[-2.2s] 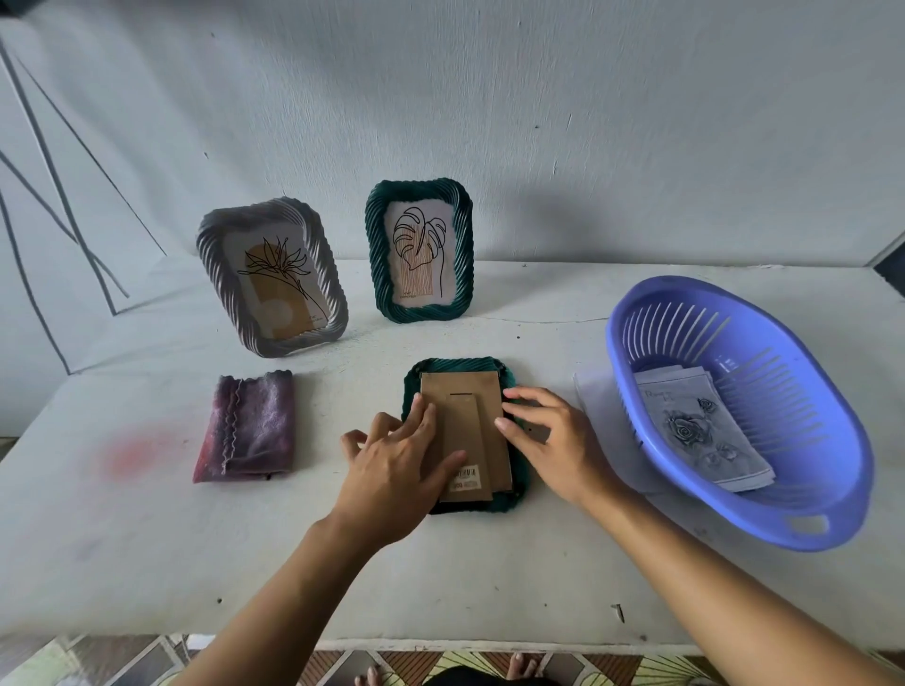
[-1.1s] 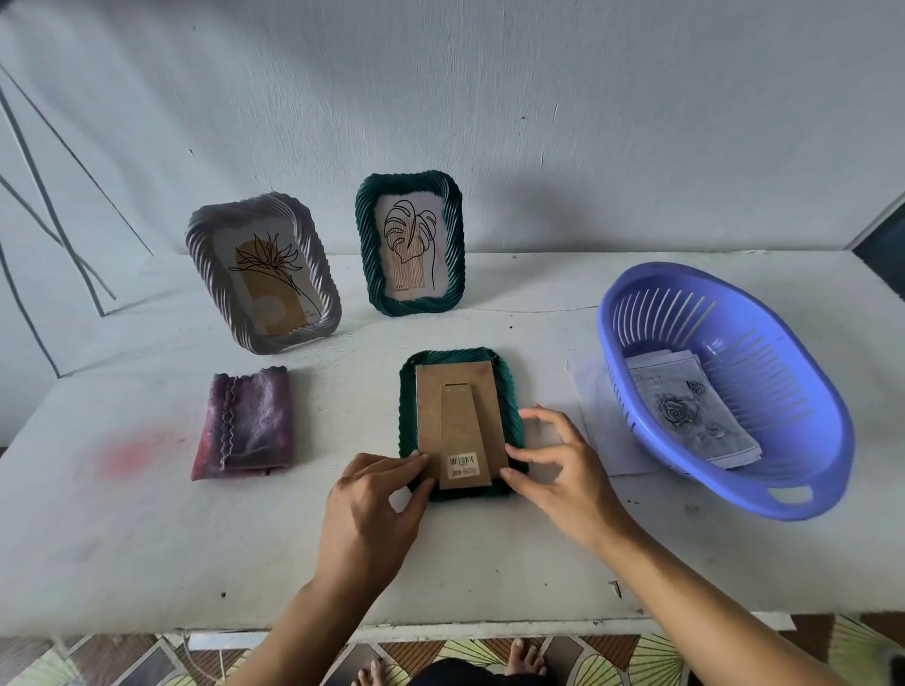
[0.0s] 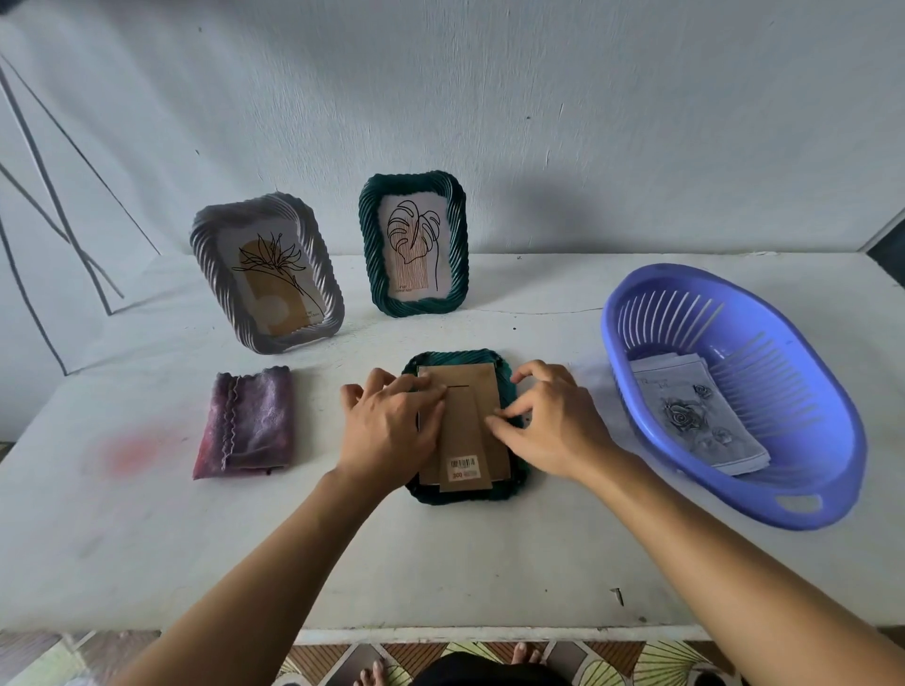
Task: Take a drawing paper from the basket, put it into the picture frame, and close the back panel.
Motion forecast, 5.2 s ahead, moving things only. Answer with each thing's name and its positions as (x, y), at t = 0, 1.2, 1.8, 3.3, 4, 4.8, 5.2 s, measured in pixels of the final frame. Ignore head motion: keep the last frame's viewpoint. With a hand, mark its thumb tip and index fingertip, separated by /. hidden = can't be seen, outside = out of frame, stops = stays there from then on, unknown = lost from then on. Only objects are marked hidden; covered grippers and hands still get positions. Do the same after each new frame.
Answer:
green picture frame with rose drawing: (462, 426) (463, 427) (463, 427) (451, 409) (445, 390) stops
left hand: (440, 398)/(441, 391) (433, 384)/(416, 354) (435, 388)/(423, 362) (420, 469)/(404, 429) (417, 444)/(404, 435) (417, 432)/(405, 438) (420, 428)/(403, 435)
right hand: (490, 419)/(497, 424) (478, 388)/(492, 352) (478, 388)/(489, 357) (497, 430)/(499, 416) (481, 431)/(498, 428) stops

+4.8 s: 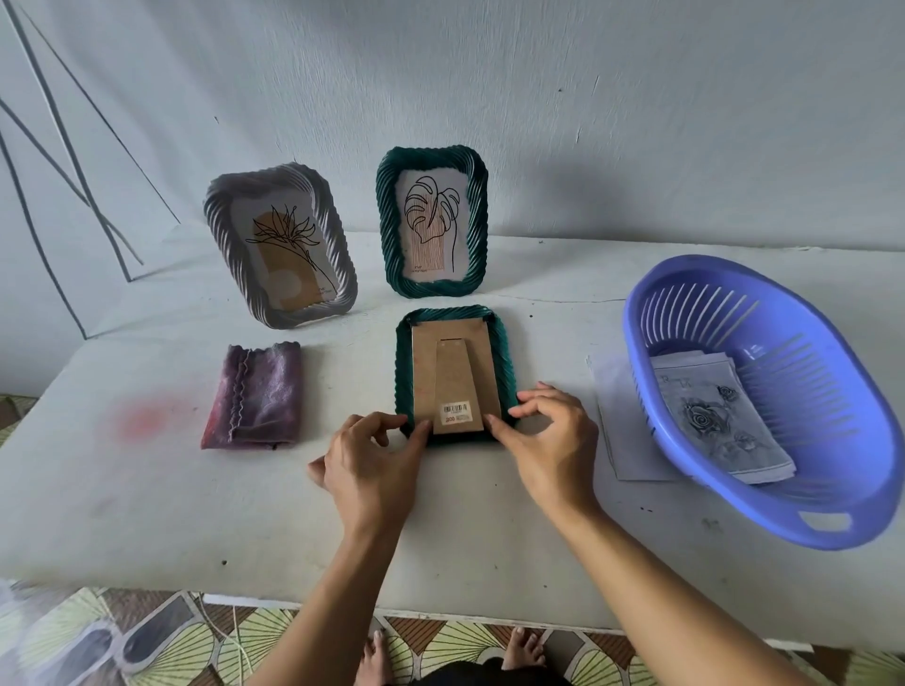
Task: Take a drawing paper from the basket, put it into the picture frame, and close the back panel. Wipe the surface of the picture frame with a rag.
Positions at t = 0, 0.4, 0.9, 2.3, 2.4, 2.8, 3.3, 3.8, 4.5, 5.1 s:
green picture frame with rose drawing: (455, 376) (454, 376) (454, 379) (439, 372) (437, 372) (440, 379) (452, 376) (455, 379) (411, 430) (419, 433)
left hand: (423, 418)/(411, 423) (426, 414)/(409, 420) (421, 413)/(404, 417) (420, 421)/(420, 414) (420, 420)/(420, 414) (420, 418)/(421, 409) (462, 383)/(458, 352) (487, 385)/(473, 343) (362, 411)/(370, 372) (368, 431)/(366, 414)
right hand: (489, 421)/(510, 420) (489, 422)/(513, 422) (485, 426)/(509, 424) (484, 423)/(498, 419) (484, 424)/(497, 421) (489, 413)/(505, 420) (502, 358)/(514, 351) (502, 358)/(502, 342) (477, 402)/(482, 373) (487, 396)/(474, 363)

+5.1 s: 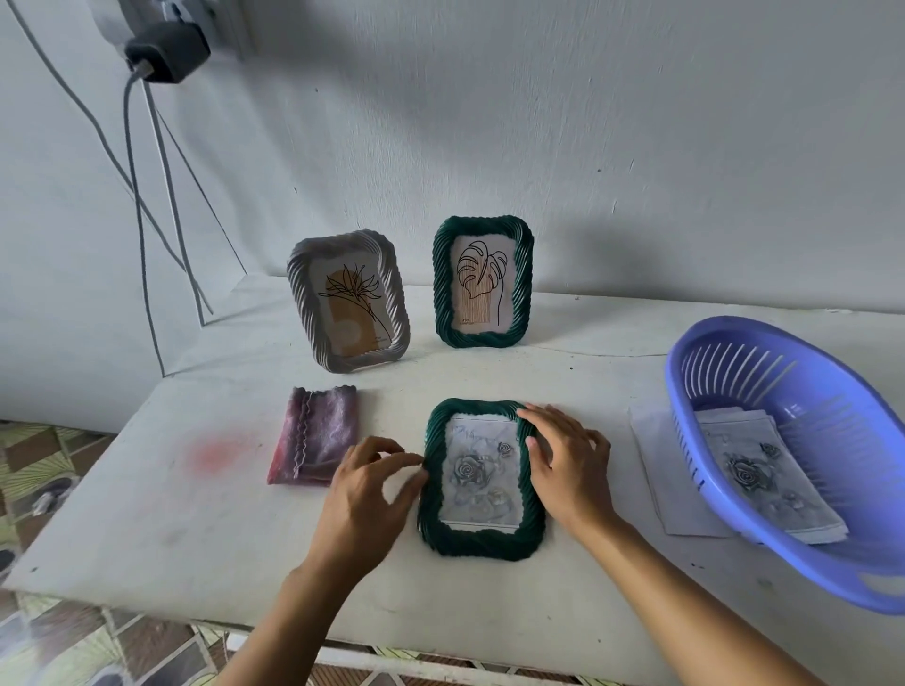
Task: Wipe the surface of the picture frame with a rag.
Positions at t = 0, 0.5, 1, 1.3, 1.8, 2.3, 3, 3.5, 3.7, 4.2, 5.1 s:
folded purple rag: (315, 436) (318, 437) (435, 439) (505, 427) (493, 464) (459, 426) (504, 465) (485, 499) (512, 454) (512, 495) (456, 447)
left hand: (423, 472)/(420, 456) (323, 442)/(296, 411) (433, 436)/(423, 385) (488, 433)/(479, 393) (451, 505)/(439, 438) (467, 542)/(436, 432) stops
right hand: (532, 443)/(519, 410) (528, 436)/(519, 412) (485, 411)/(483, 398) (509, 409)/(542, 360) (501, 442)/(498, 408) (483, 448)/(465, 424) (533, 469)/(504, 472) (505, 494)/(480, 511) (526, 450)/(508, 465) (522, 489)/(513, 512) (471, 453)/(451, 460)

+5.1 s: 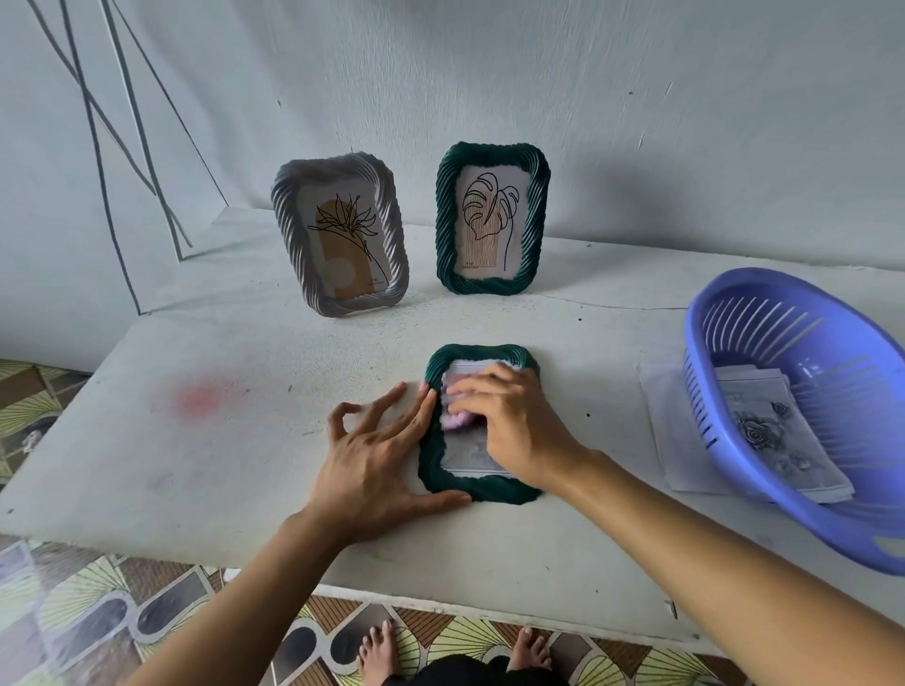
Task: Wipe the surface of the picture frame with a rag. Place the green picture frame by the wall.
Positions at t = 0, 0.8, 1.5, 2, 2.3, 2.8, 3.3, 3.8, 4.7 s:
green picture frame with rose drawing: (481, 423) (485, 423) (486, 426) (486, 426) (486, 426) (486, 426) (486, 426) (484, 423) (598, 283)
folded purple rag: (458, 399) (514, 356) (512, 358) (401, 370) (327, 382) (320, 390) (307, 383) (284, 382) (284, 382)
left hand: (468, 493)/(435, 385) (466, 493)/(438, 383) (510, 354)/(527, 351) (384, 358)/(388, 329) (306, 370)/(318, 346) (316, 373)/(322, 335) (319, 399)/(324, 357) (434, 404)/(423, 380) (540, 257)/(552, 219)
right hand: (473, 405)/(451, 411) (535, 364)/(509, 368) (510, 362)/(520, 329) (459, 370)/(475, 331) (478, 373)/(478, 365) (520, 378)/(515, 361) (536, 385)/(542, 363) (525, 392)/(542, 379) (646, 284)/(690, 223)

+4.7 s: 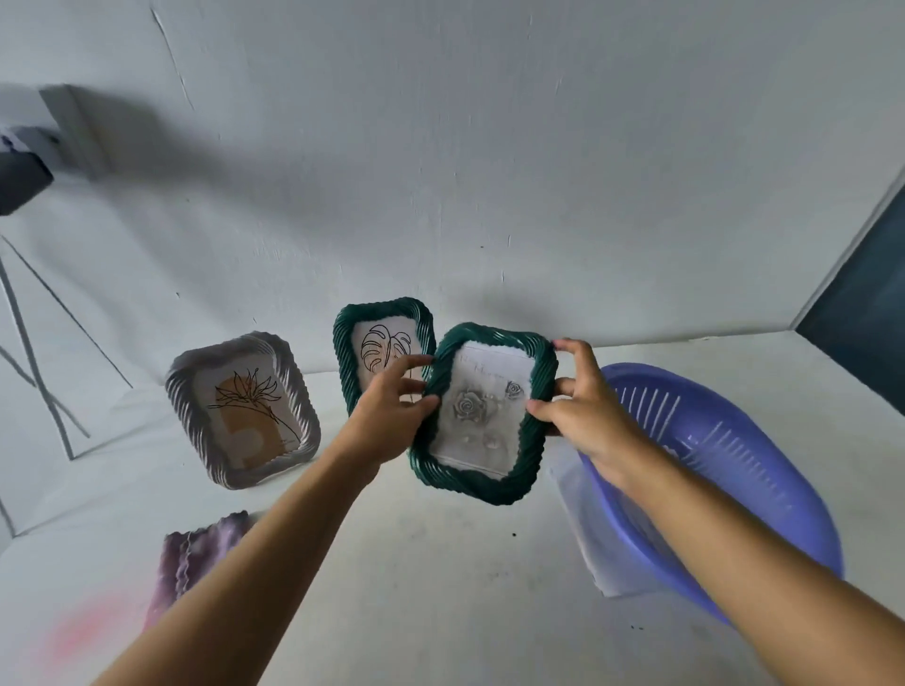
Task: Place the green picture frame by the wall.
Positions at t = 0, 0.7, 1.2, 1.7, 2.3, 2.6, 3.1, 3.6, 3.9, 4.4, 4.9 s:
green picture frame with rose drawing: (484, 412) (533, 350) (529, 360) (526, 369) stops
purple plastic basket: (714, 484) (714, 484) (714, 484) (714, 484) (714, 484) (714, 484) (714, 484) (705, 484) (725, 481) (730, 478) (733, 482)
paper sheets with cat picture: (597, 530) (597, 530) (597, 530) (597, 530) (597, 530) (597, 530) (597, 530) (597, 530) (597, 530) (597, 530) (611, 519)
left hand: (431, 396)/(436, 360) (483, 355)/(487, 320) (474, 369)/(481, 331) (474, 375)/(480, 336) (480, 383)/(476, 336) (482, 390)/(486, 378) (556, 480)/(539, 447) (582, 495)/(560, 457) (589, 500)/(559, 460) (580, 498)/(562, 477) (578, 494)/(571, 468)
right hand: (526, 403)/(546, 346) (567, 357)/(567, 295) (560, 367)/(562, 306) (561, 375)/(562, 315) (558, 381)/(570, 310) (573, 393)/(589, 339) (627, 453)/(632, 446) (745, 492)/(723, 435) (789, 493)/(744, 436) (795, 463)/(749, 419) (781, 463)/(753, 415)

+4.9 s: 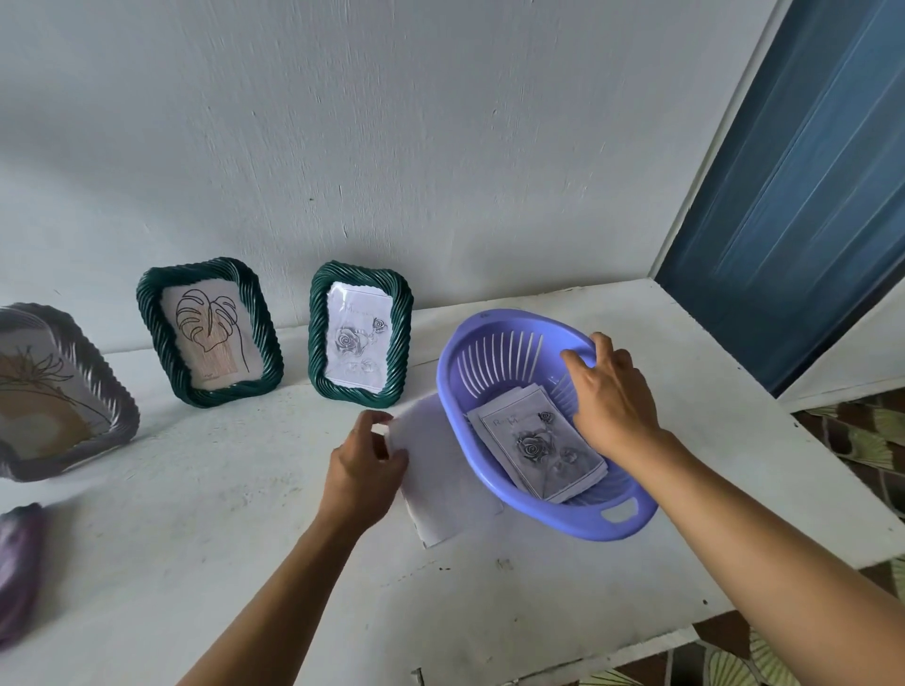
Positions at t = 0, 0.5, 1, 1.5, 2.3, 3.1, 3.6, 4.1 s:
paper sheets with cat picture: (437, 470) (393, 421) (417, 417) (421, 399) (436, 391) (537, 438) (531, 442) (516, 456)
left hand: (400, 450)/(394, 425) (351, 388)/(327, 343) (364, 393)/(356, 374) (384, 405)/(389, 374) (389, 391)/(404, 372) (471, 413)/(453, 370) (461, 405)/(438, 361) (441, 412)/(425, 366)
right hand: (593, 402)/(573, 359) (559, 396)/(566, 358) (440, 362)/(419, 377) (434, 368)/(428, 362) (449, 374)/(452, 346) (553, 417)/(545, 379) (537, 399)/(538, 376) (541, 419)/(540, 391)

